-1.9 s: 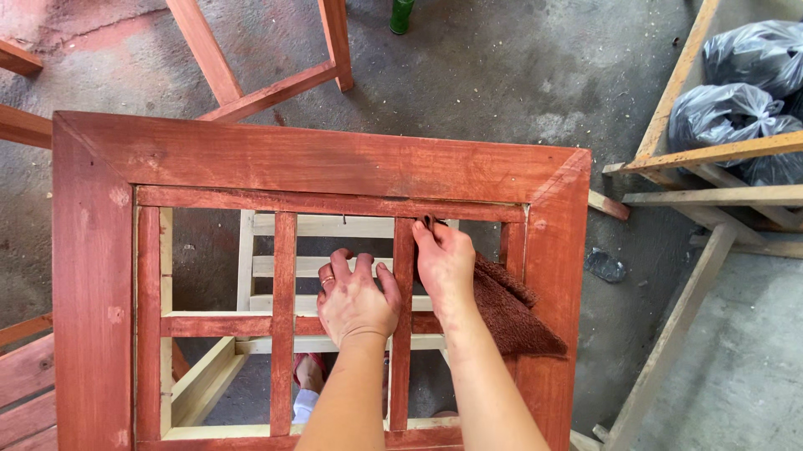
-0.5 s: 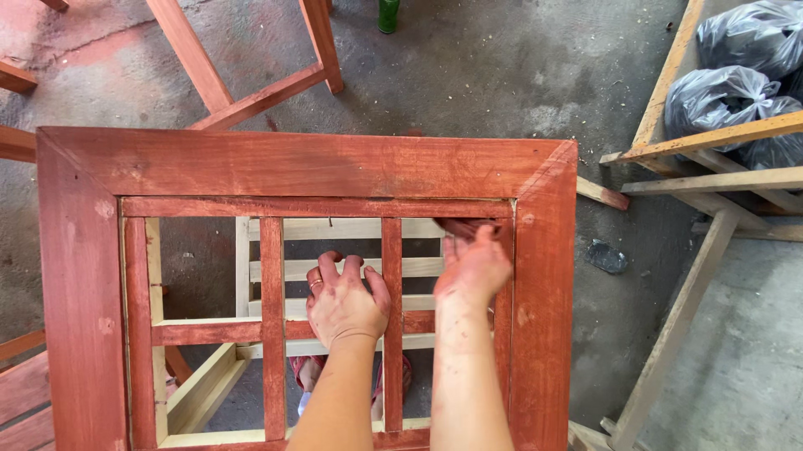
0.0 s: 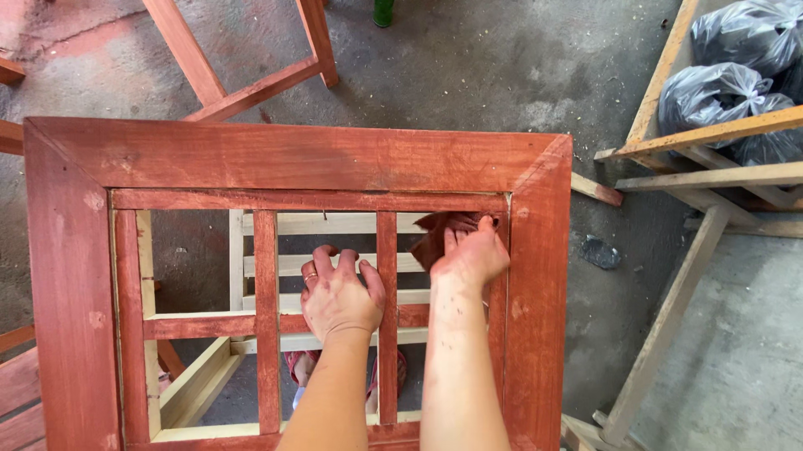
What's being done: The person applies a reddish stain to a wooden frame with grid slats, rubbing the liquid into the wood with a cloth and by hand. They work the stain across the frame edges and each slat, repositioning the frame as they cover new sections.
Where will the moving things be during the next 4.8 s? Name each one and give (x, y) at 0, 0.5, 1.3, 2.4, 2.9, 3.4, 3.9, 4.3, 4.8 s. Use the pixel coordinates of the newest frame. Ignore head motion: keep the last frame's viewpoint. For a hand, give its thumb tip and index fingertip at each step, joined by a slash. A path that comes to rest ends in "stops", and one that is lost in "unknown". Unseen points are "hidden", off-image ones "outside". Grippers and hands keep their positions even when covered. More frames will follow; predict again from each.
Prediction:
reddish-brown staining cloth: (442, 233) (462, 219) (382, 214) (421, 243) (418, 291) (628, 424) (550, 403) (425, 341) (415, 344)
left hand: (367, 269)/(358, 263) (372, 266)/(362, 262) (363, 261)/(354, 259) (361, 261)/(352, 256) (371, 252)/(358, 245) (496, 378)/(430, 293) (493, 412)/(463, 378) (422, 384)/(396, 354) (410, 383)/(388, 354)
right hand: (489, 216)/(478, 217) (490, 213)/(482, 212) (396, 220)/(390, 221) (404, 293)/(414, 300) (441, 332)/(431, 316) outside (679, 396)/(644, 369) (470, 310)/(471, 291) (456, 310)/(455, 301)

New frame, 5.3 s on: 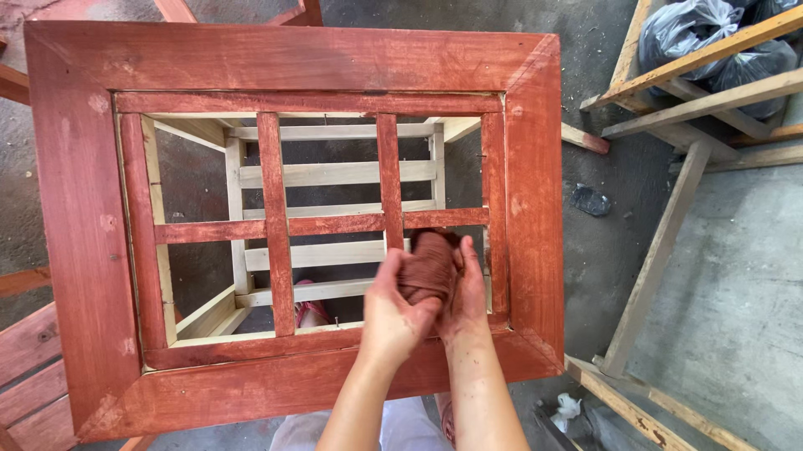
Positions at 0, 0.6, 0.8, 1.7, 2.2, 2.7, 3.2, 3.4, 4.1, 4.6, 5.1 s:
reddish-brown staining cloth: (430, 267) (448, 282) (474, 290) (422, 260) (415, 262) (419, 272) (395, 308) (407, 304) (413, 295) (470, 266) (413, 297)
left hand: (433, 298)/(420, 267) (418, 298)/(435, 249) (441, 299)/(435, 240) (358, 185)/(351, 171) (356, 188)/(352, 179) (351, 186)/(349, 181) (350, 184)/(350, 178) (358, 183)/(356, 171) (381, 308)/(378, 278) stops
right hand: (471, 242)/(445, 238) (510, 270)/(462, 250) (489, 294)/(463, 269) (409, 269)/(417, 251) (405, 275)/(404, 259) (412, 293)/(412, 268) (433, 319)/(404, 303) (430, 323)/(409, 297) (447, 304)/(417, 289) (468, 298)/(462, 278) (446, 309)/(414, 293)

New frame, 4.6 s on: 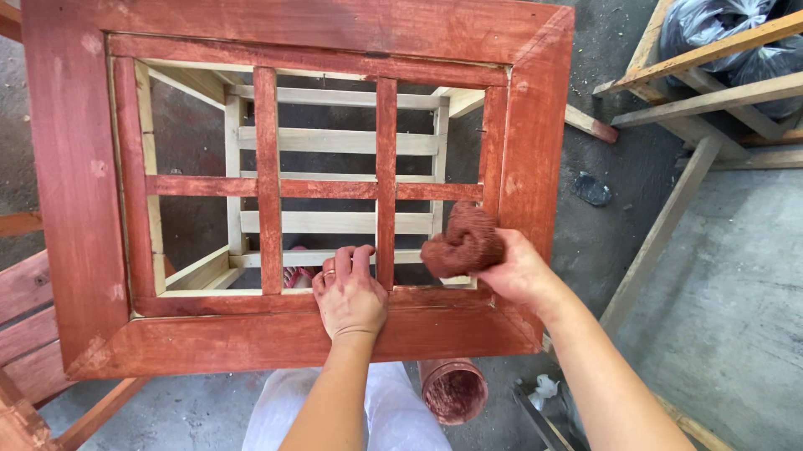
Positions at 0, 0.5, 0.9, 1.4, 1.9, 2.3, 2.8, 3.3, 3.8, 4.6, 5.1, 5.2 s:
reddish-brown staining cloth: (462, 243) (403, 269) (451, 243) (431, 269) (438, 267) (467, 266) (469, 232) (449, 257) (455, 270) (443, 260) (463, 239) (461, 240)
left hand: (371, 280)/(370, 252) (367, 276)/(368, 250) (372, 280)/(372, 251) (379, 276)/(378, 250) (387, 275)/(382, 251) (395, 278)/(390, 245) (480, 264)/(449, 220) (442, 283)/(457, 249) (437, 291)/(449, 258) (424, 286)/(437, 243) (454, 265)/(462, 225) (453, 274)/(461, 234)
right hand: (457, 275)/(452, 254) (434, 283)/(404, 265) (476, 276)/(444, 250) (473, 279)/(459, 269) (468, 277)/(451, 260) (514, 279)/(484, 259) (460, 271)/(463, 231) (555, 258)/(558, 242) (551, 218)/(543, 223) (534, 218)/(528, 230) (542, 220)/(535, 233) (543, 221)/(537, 231)

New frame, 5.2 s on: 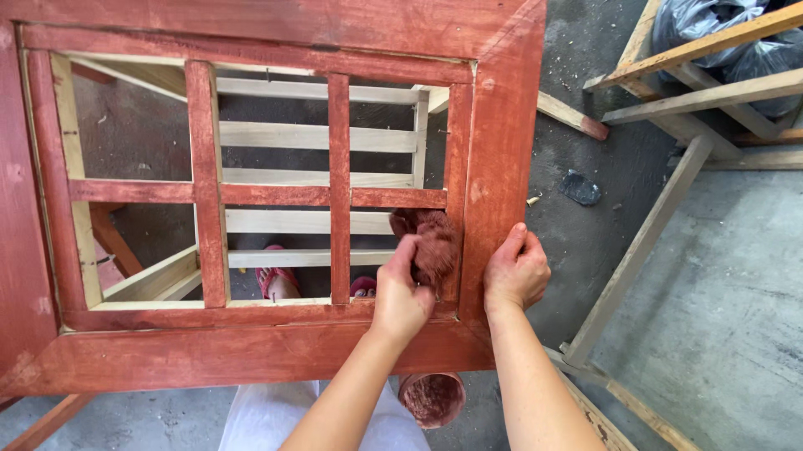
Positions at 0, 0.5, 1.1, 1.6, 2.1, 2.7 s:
reddish-brown staining cloth: (430, 244) (424, 229) (412, 231) (433, 241) (430, 235) (410, 246)
left hand: (421, 280)/(430, 238) (445, 232)/(430, 221) (435, 248)/(429, 226) (422, 262)/(435, 241) (440, 262)/(428, 238) (419, 274)/(417, 248)

